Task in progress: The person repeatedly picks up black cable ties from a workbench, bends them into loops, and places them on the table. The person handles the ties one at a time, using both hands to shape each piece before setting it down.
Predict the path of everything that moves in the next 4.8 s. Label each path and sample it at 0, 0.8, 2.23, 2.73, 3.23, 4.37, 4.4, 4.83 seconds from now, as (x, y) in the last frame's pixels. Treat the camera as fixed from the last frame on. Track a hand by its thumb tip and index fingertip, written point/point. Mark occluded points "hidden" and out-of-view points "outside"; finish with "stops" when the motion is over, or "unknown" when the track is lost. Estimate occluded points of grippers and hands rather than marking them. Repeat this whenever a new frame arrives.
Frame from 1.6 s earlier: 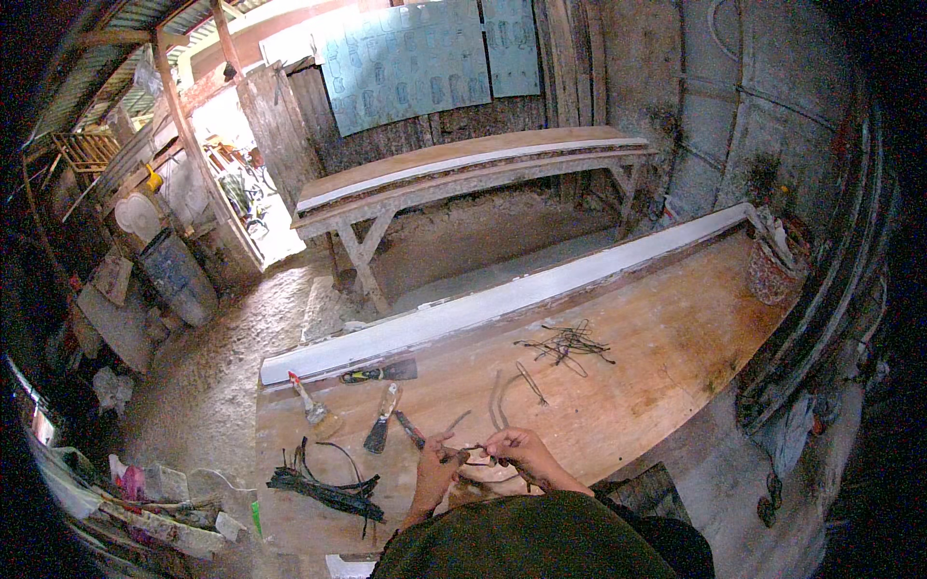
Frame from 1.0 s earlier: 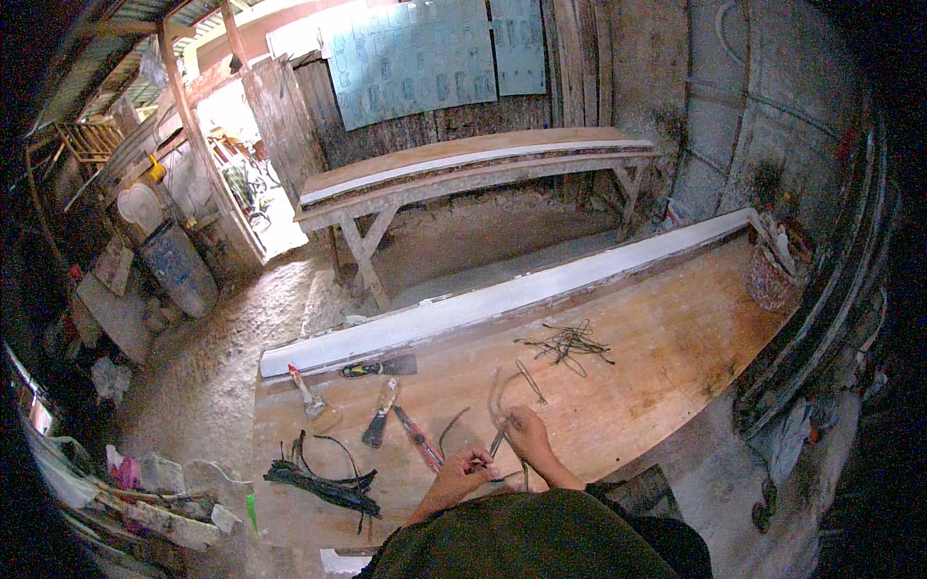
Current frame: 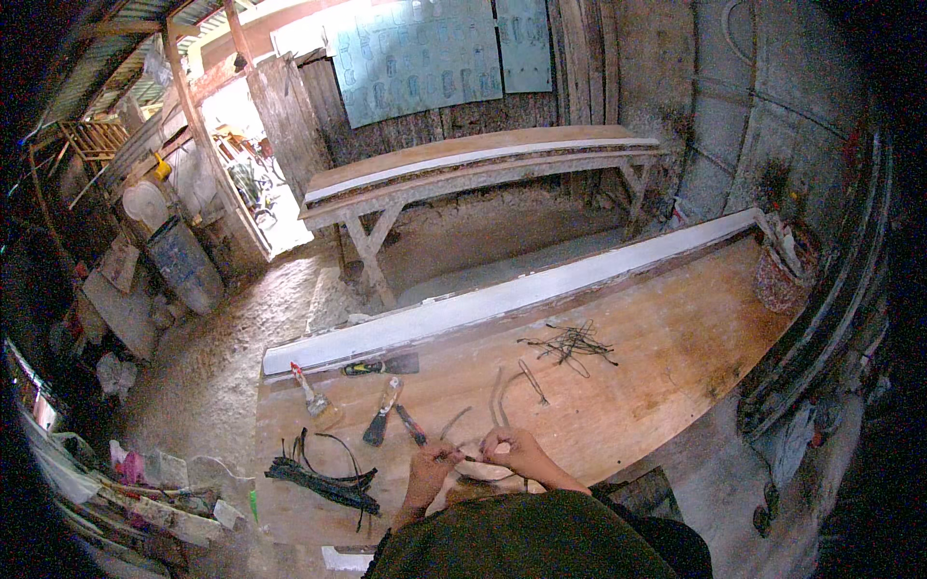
thin black cable tie: (471, 457) (455, 456) (472, 445) (456, 472) (499, 455) (485, 460) (491, 456) (498, 454)
left hand: (460, 457)/(458, 456) (435, 448)/(428, 447) (450, 453)/(445, 454) (445, 456)/(444, 455) (491, 483)/(488, 481) (475, 469)/(473, 464) (481, 472)/(479, 467) (497, 485)/(496, 481)
right hand: (484, 458)/(484, 454) (482, 470)/(479, 459) (498, 445)/(497, 441) (479, 485)/(476, 480) (503, 438)/(501, 426) (491, 447)/(493, 442) (494, 441)/(496, 436) (499, 438)/(499, 431)

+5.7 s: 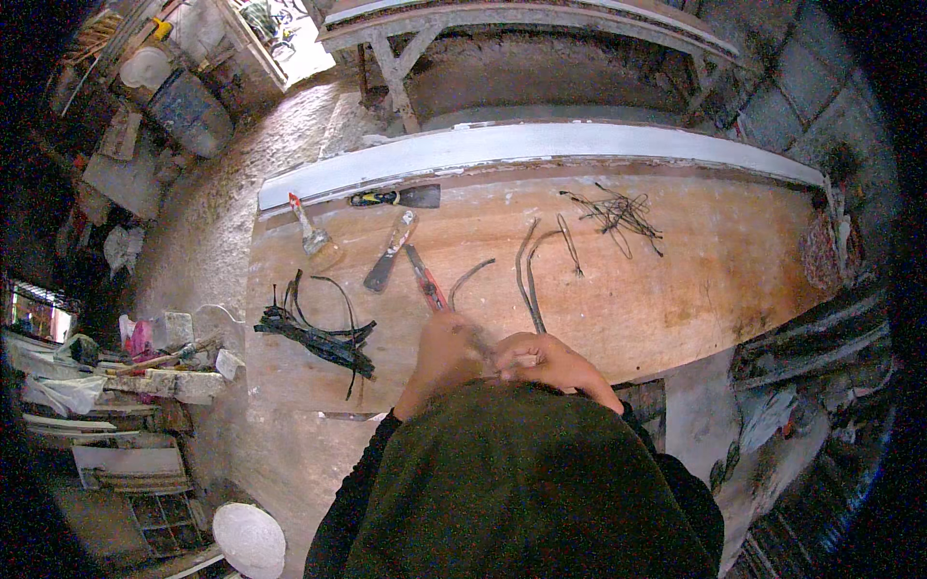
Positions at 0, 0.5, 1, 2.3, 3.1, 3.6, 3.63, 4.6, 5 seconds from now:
thin black cable tie: (482, 346) (529, 330) (499, 320) (576, 258) stops
flat black cable tie: (458, 285) (458, 285) (458, 285) (455, 292) (522, 316) (605, 295) (606, 295) (507, 224) (503, 268)
left hand: (481, 338)/(473, 332) (525, 369)/(518, 368) (476, 340)/(472, 338) (463, 337)/(467, 333) (485, 328)/(486, 324) (520, 352)/(548, 308) (520, 356)/(549, 310) (498, 313)/(504, 315) (501, 320)/(505, 317)
right hand: (506, 378)/(500, 368) (531, 304)/(534, 296) (517, 317)/(522, 315) (576, 290)/(584, 279) (561, 325)/(558, 322) (673, 275)/(670, 272) (675, 275)/(672, 271) (534, 311)/(537, 313) (511, 321)/(517, 316)

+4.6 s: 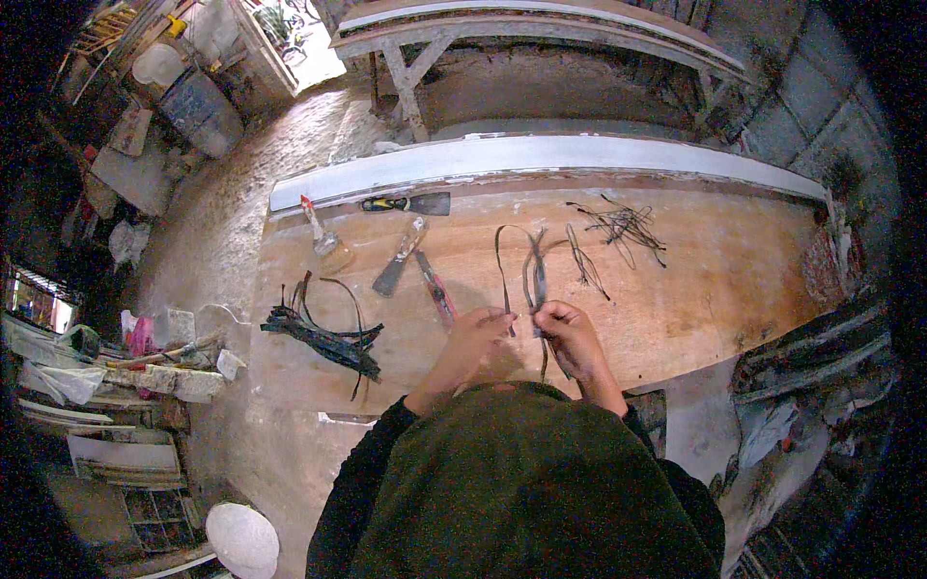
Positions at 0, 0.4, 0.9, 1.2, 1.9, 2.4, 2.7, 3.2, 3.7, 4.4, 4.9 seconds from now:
flat black cable tie: (516, 232) (511, 275) (486, 284) (471, 289) (464, 293) (482, 292) (484, 294) (492, 289) (535, 299) (498, 348) (500, 328)
left hand: (505, 318)/(510, 321) (508, 325)/(511, 323) (502, 320)/(504, 324) (498, 317)/(500, 320) (495, 323)/(492, 320) (498, 326)/(493, 325) (494, 323)/(496, 326) (497, 326)/(496, 321) (499, 329)/(487, 306) (505, 345)/(504, 333) (500, 336)/(499, 321)
right hand: (541, 317)/(543, 319) (517, 326)/(523, 322) (513, 333)/(515, 326) (517, 330)/(517, 321) (509, 331)/(509, 331) (514, 327)/(513, 332) (511, 332)/(510, 329) (515, 337)/(513, 330) (514, 338)/(512, 329) (513, 324)/(510, 330) (510, 333)/(508, 326)

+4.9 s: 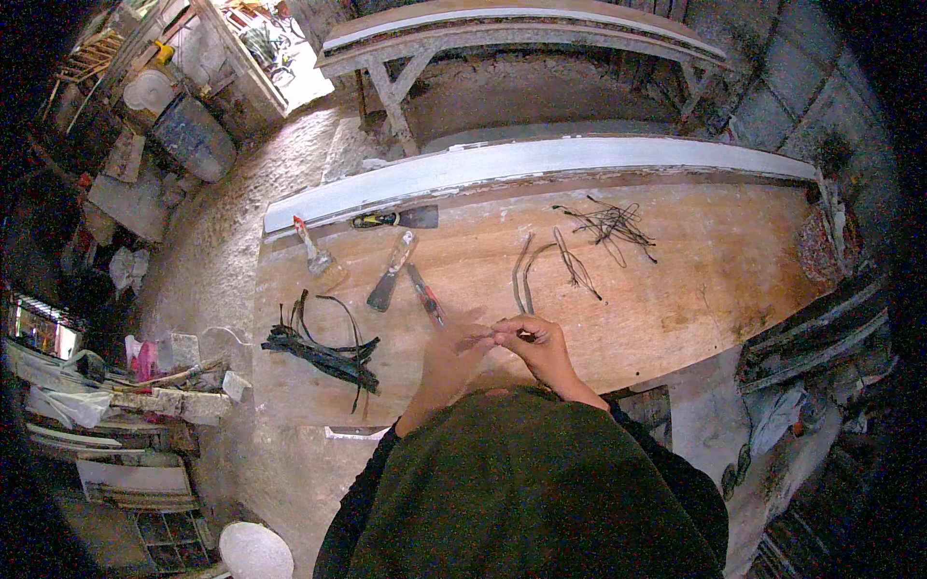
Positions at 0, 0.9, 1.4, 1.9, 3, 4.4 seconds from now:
flat black cable tie: (490, 334) (493, 344) (497, 366) (481, 347) (481, 316) (461, 341)
left hand: (491, 342)/(489, 327) (487, 335)/(487, 332) (497, 343)/(496, 335) (473, 344)/(478, 336) (486, 351)/(480, 326) (445, 319)/(445, 321)
right hand: (500, 339)/(498, 332) (498, 339)/(499, 336) (510, 341)/(511, 342) (482, 352)/(484, 340) (484, 329)/(487, 325) (492, 368)/(482, 358)

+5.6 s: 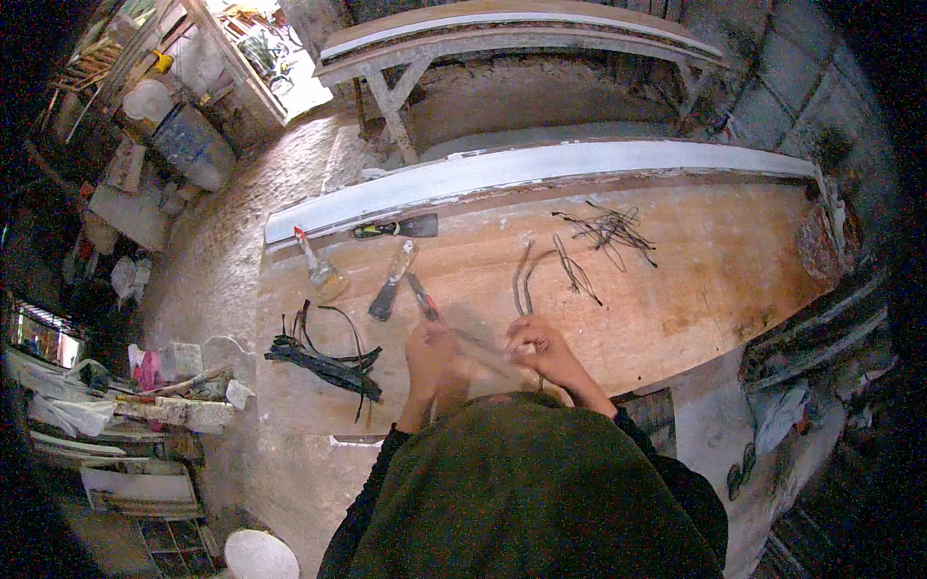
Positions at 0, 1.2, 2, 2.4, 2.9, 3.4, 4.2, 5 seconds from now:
flat black cable tie: (481, 346) (471, 373) (532, 359) (484, 390) (518, 400) (337, 469) (423, 435) (491, 354)
left hand: (453, 334)/(449, 334) (446, 340)/(446, 342) (516, 392)/(514, 389) (470, 359)/(466, 362) (508, 442)/(504, 435) (330, 443)/(326, 449) (409, 478)/(409, 478) (467, 334)/(465, 336)
right hand: (509, 361)/(508, 353) (496, 385)/(487, 376) (542, 339)/(545, 330) (512, 437)/(507, 425) (516, 370)/(516, 362) (361, 507)/(357, 497) (415, 411)/(420, 409) (518, 380)/(524, 381)

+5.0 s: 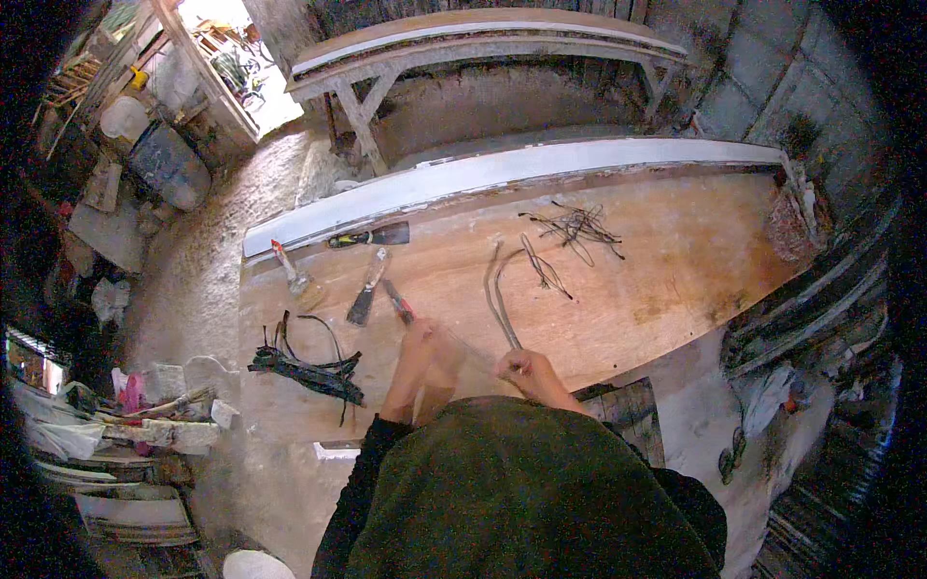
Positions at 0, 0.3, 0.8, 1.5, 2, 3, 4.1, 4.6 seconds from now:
flat black cable tie: (469, 349) (495, 346) (556, 270) stops
curved black cable tie: (498, 292) (498, 292) (498, 292) (453, 379) (396, 417) (404, 470) (224, 513) (208, 515)
left hand: (445, 331)/(443, 333) (464, 333)/(462, 329) (450, 374)/(450, 364) (462, 376)/(466, 354) (357, 413)/(355, 409) (407, 510)/(412, 504) (249, 527)/(253, 527) (229, 525)/(227, 525)
right hand: (497, 372)/(503, 373) (525, 358)/(530, 360) (537, 343)/(544, 328) (472, 388)/(472, 388) (444, 431)/(441, 434) (412, 512)/(416, 508) (260, 534)/(257, 530) (229, 528)/(232, 526)

